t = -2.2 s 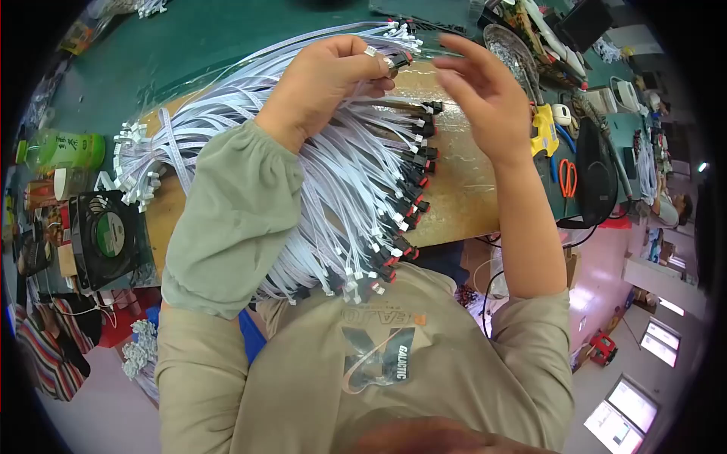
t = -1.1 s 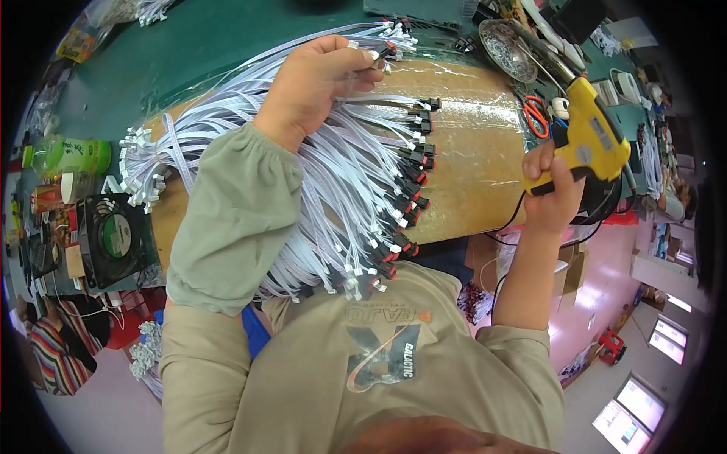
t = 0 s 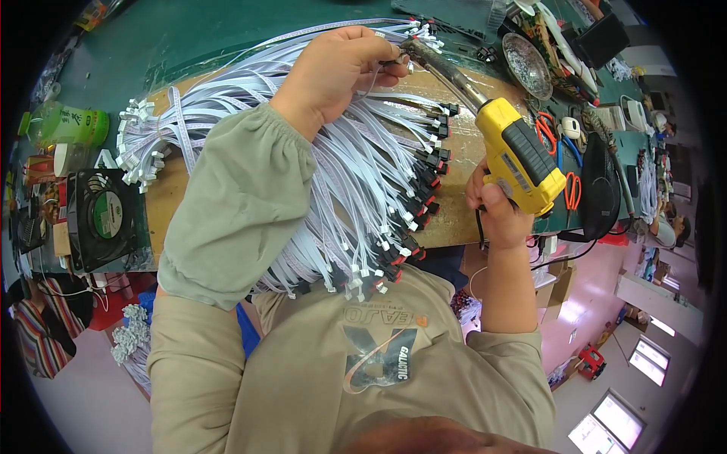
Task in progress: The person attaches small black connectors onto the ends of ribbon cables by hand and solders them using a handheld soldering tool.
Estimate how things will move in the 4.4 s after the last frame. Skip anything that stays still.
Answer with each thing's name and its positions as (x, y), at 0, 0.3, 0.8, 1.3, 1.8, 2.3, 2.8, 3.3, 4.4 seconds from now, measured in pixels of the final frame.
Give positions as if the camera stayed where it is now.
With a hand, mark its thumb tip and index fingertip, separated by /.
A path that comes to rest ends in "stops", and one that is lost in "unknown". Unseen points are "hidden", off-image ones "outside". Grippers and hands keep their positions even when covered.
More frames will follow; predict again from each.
yellow soldering gun: (515, 150) (519, 153) (514, 155) (509, 152) (581, 162) (563, 135) stops
small black and red connector: (407, 48) (408, 46) (407, 40) (405, 39) (412, 40) (418, 52) (436, 80) stops
white ribbon cable: (377, 68) (377, 68) (376, 68) (376, 68) (386, 62) (391, 47) (413, 66) (417, 63) (420, 65)
left hand: (396, 48)/(391, 54) (394, 47)/(393, 53) (389, 43)/(393, 48) (389, 41)/(395, 47) (395, 44)/(397, 50) (398, 55)/(394, 60) (418, 80)/(417, 84) (419, 85)/(411, 84) (424, 84)/(416, 83)
right hand: (481, 189)/(481, 152) (486, 195)/(484, 145) (481, 192)/(485, 146) (472, 185)/(482, 147) (563, 179)/(546, 137) (570, 145)/(550, 146) (454, 87)/(445, 72) (457, 72)/(439, 68) (454, 81)/(443, 67)

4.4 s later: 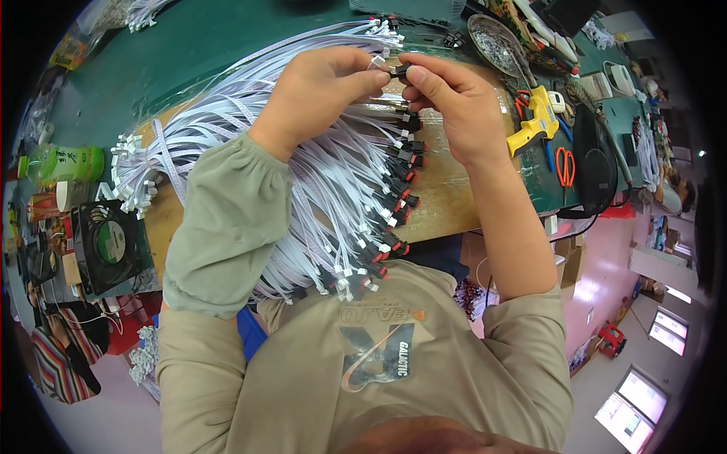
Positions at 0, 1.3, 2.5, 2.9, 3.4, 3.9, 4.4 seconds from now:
small black and red connector: (402, 72) (405, 135) hidden hidden hidden hidden hidden
white ribbon cable: (378, 62) (378, 126) hidden hidden hidden hidden hidden
white ribbon cable: hidden hidden (390, 68) (384, 63) (373, 50) (376, 55) (371, 49)
left hand: (384, 80)/(379, 80) (350, 60)/(349, 49) (373, 79)/(374, 67) (373, 76)/(371, 75) (371, 62)/(370, 59) (369, 63)/(367, 62) (364, 58)/(367, 51)
right hand: (413, 72)/(402, 60) (416, 149)/(412, 133) (380, 23)/(379, 26) (389, 49)/(388, 46) (382, 45)/(380, 38) (401, 46)/(401, 41) (437, 14)/(437, 12)

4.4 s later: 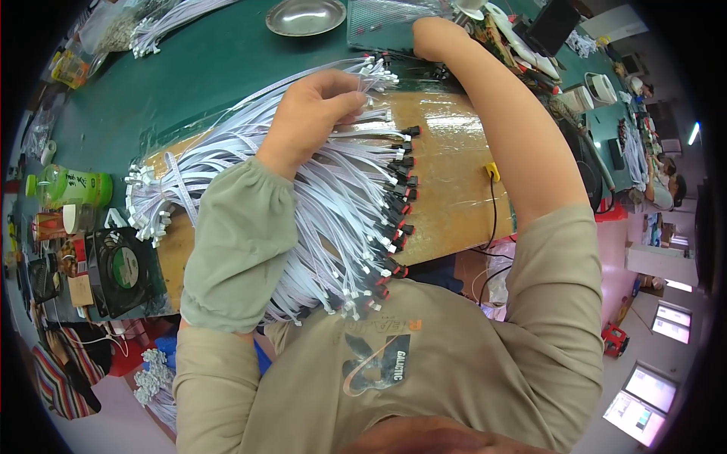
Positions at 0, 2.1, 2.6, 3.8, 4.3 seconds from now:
white ribbon cable: (366, 89) (360, 76) (353, 74) (361, 90) (363, 87)
right hand: (423, 45)/(424, 42) (375, 68)/(372, 74) (378, 54)/(371, 40) (397, 78)/(395, 69) (437, 84)/(432, 73)

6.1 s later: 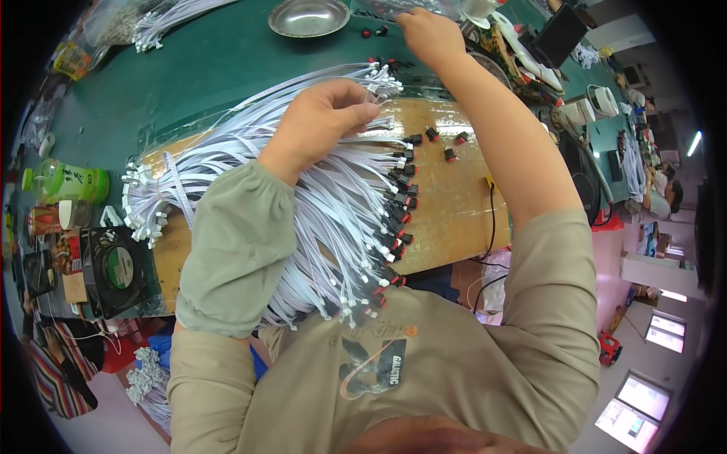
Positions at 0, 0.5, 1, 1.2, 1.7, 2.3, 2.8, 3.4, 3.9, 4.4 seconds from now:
small black and red connector: (432, 134) (432, 134) (432, 134) (432, 134) (432, 134) (433, 133) (421, 113) (401, 105) stops
pale blue mesh basket: (403, 7) (395, 28) (401, 49) (401, 45) (405, 55) stops
right hand: (406, 25)/(403, 24) (415, 54)/(408, 51) (426, 77)/(419, 71) (422, 71)/(417, 62) (446, 92)/(441, 89) (443, 132)/(437, 120) (428, 118)/(419, 104) (411, 105)/(400, 92) stops

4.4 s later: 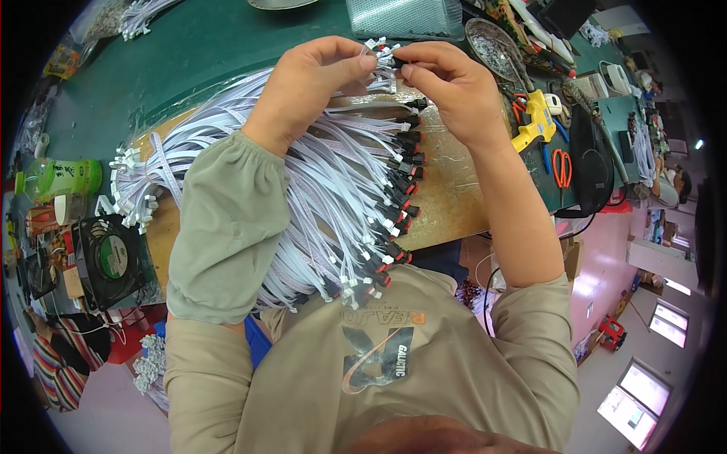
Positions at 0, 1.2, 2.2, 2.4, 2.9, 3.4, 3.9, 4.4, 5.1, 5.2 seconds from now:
yellow soldering gun: (538, 117) (538, 117) (583, 125) (571, 132) (504, 143) (494, 138) (504, 145) (498, 139) (493, 154) (494, 153)
white ribbon cable: (370, 50) (352, 59) (353, 54) (351, 52) (351, 67) stops
small black and red connector: (400, 61) (375, 65) (374, 60) (371, 58) (366, 56) (364, 56) (364, 55) (362, 55) stops
left hand: (373, 62)/(372, 61) (356, 62)/(345, 71) (362, 59)/(346, 71) (363, 54)/(346, 70) (351, 54)/(344, 63) (352, 53)/(346, 60) stops
right hand: (410, 69)/(402, 55) (448, 82)/(451, 58) (561, 145)/(562, 127) (527, 171)/(531, 116) (468, 184)/(468, 141) (462, 177)/(464, 154) (470, 183)/(468, 138) (463, 179)/(465, 136) (454, 185)/(463, 146) (453, 185)/(463, 147)

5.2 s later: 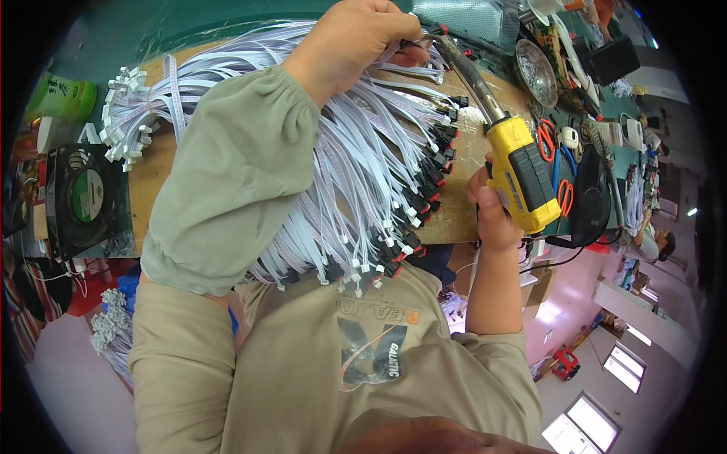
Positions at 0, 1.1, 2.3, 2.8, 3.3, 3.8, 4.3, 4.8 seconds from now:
yellow soldering gun: (521, 168) (589, 178) (562, 150) stops
white ribbon cable: (407, 41) (409, 41) (432, 44) (435, 40) (427, 36) (436, 45) (445, 56) (406, 148)
small black and red connector: (434, 33) (437, 31) (454, 59) (461, 53) (452, 51) (457, 58) (458, 70) (420, 165)
left hand: (418, 26)/(409, 32) (417, 26)/(410, 30) (433, 55)/(425, 56) (424, 59)/(419, 56) (433, 60)/(425, 58) (439, 65)/(436, 59) (446, 75)/(435, 68) (415, 76)/(421, 65)
right hand: (477, 189)/(490, 154) (574, 194)/(558, 152) (474, 69)/(465, 52) (475, 57)/(466, 50) (468, 55)/(457, 48) (471, 63)/(462, 53) (469, 76)/(460, 69) (425, 178)/(428, 164)

